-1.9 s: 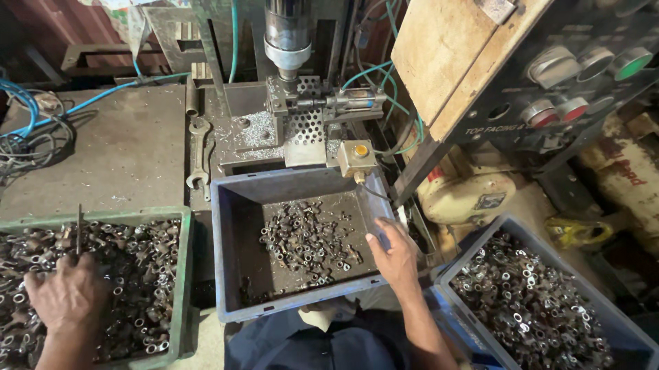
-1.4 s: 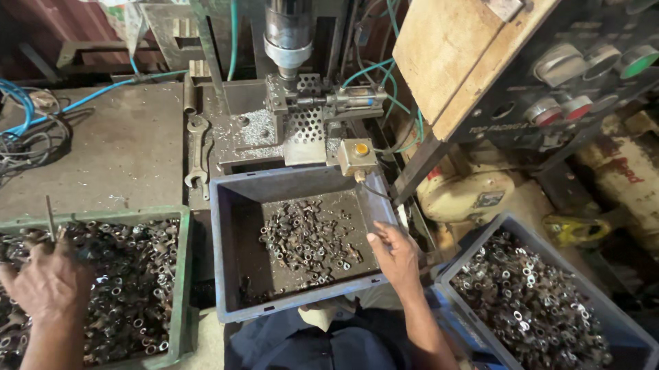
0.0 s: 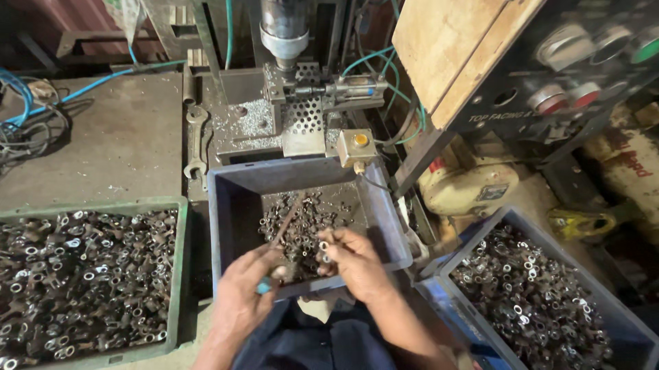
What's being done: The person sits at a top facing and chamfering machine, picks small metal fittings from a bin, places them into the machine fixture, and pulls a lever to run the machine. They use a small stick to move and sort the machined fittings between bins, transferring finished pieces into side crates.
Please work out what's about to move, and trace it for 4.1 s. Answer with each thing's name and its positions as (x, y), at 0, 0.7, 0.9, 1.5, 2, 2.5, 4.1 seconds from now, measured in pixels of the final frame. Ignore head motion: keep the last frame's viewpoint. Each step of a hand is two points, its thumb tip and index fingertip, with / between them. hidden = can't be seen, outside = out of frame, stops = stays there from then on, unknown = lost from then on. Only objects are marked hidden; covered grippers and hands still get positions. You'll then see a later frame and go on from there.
thin metal file with blue handle: (276, 242) (250, 228) (245, 183) (274, 95) (255, 230) (253, 228) hidden
small metal ring-end fitting: (324, 252) (386, 205) (389, 206) (385, 209) (325, 145) (291, 92) hidden
left hand: (280, 270)/(277, 250) (257, 250)/(246, 229) (255, 181)/(250, 172) (270, 114)/(271, 106) (255, 232)/(255, 220) (253, 228)/(253, 215) (153, 287)/(153, 290)
right hand: (330, 248)/(322, 239) (387, 214)/(388, 204) (393, 217)/(394, 211) (390, 218)/(390, 212) (337, 155)/(332, 146) (303, 94)/(303, 94) (344, 195)/(357, 174)

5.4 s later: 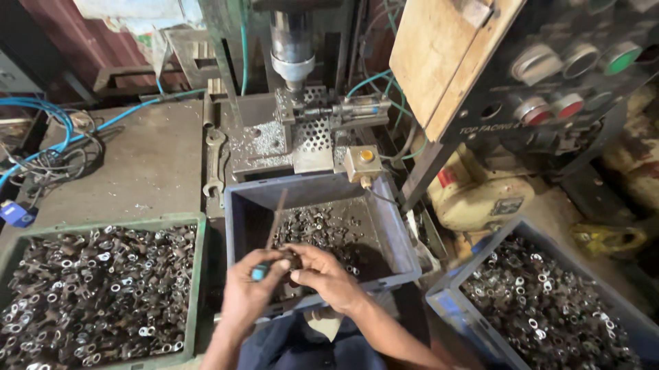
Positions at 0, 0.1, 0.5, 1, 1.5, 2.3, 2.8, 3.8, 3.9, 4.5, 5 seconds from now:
thin metal file with blue handle: (272, 238) (285, 234) (261, 236) (267, 239) (251, 216) (299, 119) (235, 173) (159, 282) (159, 280) (163, 303) (162, 307)
small metal ring-end fitting: (291, 261) (299, 256) (359, 230) (397, 218) (393, 219) (386, 223) (377, 209) (301, 117) (297, 113) stops
left hand: (285, 265)/(284, 259) (297, 261)/(294, 255) (276, 261)/(268, 251) (267, 262)/(267, 244) (260, 214)/(255, 207) (280, 115)/(275, 120) (243, 181)/(241, 171) (172, 307)/(167, 308) (174, 307)/(169, 307) (175, 314)/(172, 311) (169, 320)/(160, 327)
right hand: (294, 275)/(284, 247) (300, 270)/(291, 245) (362, 244)/(363, 229) (399, 230)/(404, 220) (399, 228)/(399, 219) (389, 234)/(391, 227) (385, 218)/(385, 212) (310, 127)/(311, 120) (320, 139)/(323, 125) (357, 173)/(368, 157) (353, 256)/(358, 239)

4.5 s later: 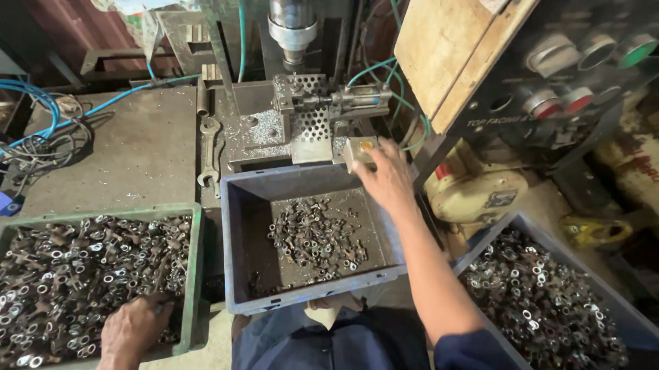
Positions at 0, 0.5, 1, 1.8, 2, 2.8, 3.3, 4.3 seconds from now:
thin metal file with blue handle: (159, 293) (158, 297) (157, 301) (283, 229) (283, 228) (286, 234) (273, 252) (302, 106)
small metal ring-end fitting: hidden hidden hidden (290, 255) (328, 236) hidden hidden (393, 216)
left hand: (171, 304)/(168, 300) (165, 310)/(156, 317) (162, 304)/(154, 299) (294, 274)/(290, 250) (290, 267)/(288, 251) (287, 274)/(286, 259) (277, 261)/(270, 239) (280, 99)/(277, 104)
right hand: (358, 163)/(369, 147) (353, 247)/(358, 229) (352, 247)/(356, 232) (305, 248)/(294, 240) (341, 228)/(333, 219) unknown

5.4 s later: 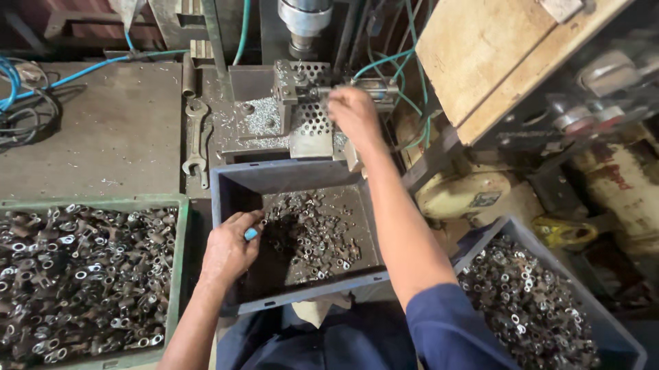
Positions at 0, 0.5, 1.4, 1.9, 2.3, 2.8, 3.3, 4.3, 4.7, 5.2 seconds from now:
thin metal file with blue handle: (259, 224) (259, 224) (258, 223) (259, 222) (258, 219) (261, 204) (249, 205) (92, 246) (95, 249) (96, 249)
small metal ring-end fitting: (326, 101) (322, 91) (323, 87) (309, 108) (303, 96) stops
right hand: (332, 101)/(329, 95) (334, 93)/(328, 84) (332, 91)/(325, 88) (318, 110)/(318, 107) (308, 93)/(308, 92) (354, 155)/(366, 145) (356, 152)/(367, 144) (339, 236)/(325, 223) (334, 256)/(333, 237) (331, 260)/(332, 238)

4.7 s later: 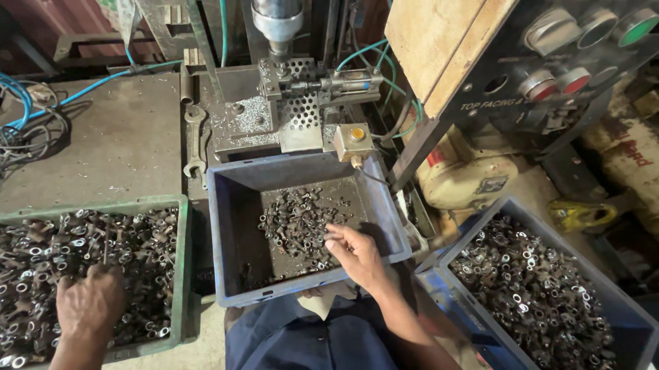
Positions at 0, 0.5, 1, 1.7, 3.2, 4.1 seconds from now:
thin metal file with blue handle: (106, 252) (108, 252) (100, 236) (269, 236) (292, 95) (119, 254)
small metal ring-end fitting: hidden hidden (141, 257) (314, 227) (359, 217) (306, 132)
left hand: (109, 284)/(111, 282) (104, 284)/(110, 279) (141, 272)/(134, 259) (265, 274)/(267, 243) (270, 91)/(265, 97) (121, 261)/(121, 250)
right hand: (330, 244)/(328, 226) (326, 248)/(326, 227) (302, 254)/(297, 241) (328, 227)/(319, 218) (370, 225)/(366, 218) (322, 137)/(319, 133)

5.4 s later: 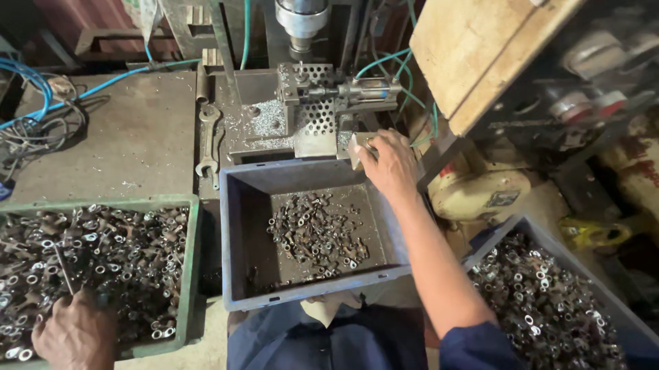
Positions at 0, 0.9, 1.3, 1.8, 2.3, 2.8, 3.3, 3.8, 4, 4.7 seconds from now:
thin metal file with blue handle: (67, 277) (41, 270) (40, 277) (236, 232) (287, 222) (270, 219) (260, 218) (246, 200) (257, 134) (282, 104)
small metal ring-end fitting: hidden hidden hidden (255, 257) (310, 249) (401, 216) (401, 208) (380, 221) stops
left hand: (105, 301)/(89, 306) (80, 299)/(67, 288) (68, 300)/(57, 287) (248, 260)/(237, 253) (300, 247)/(289, 244) (263, 249)/(267, 229) (258, 242)/(256, 221) (257, 196)/(253, 189) (257, 139)/(256, 129) (282, 118)/(284, 111)
right hand: (360, 150)/(372, 142) (376, 236)/(383, 221) (376, 236)/(382, 222) (287, 271)/(286, 240) (316, 253)/(317, 233) (396, 221)/(403, 210) (404, 219)/(407, 213) (386, 231)/(390, 225) stops

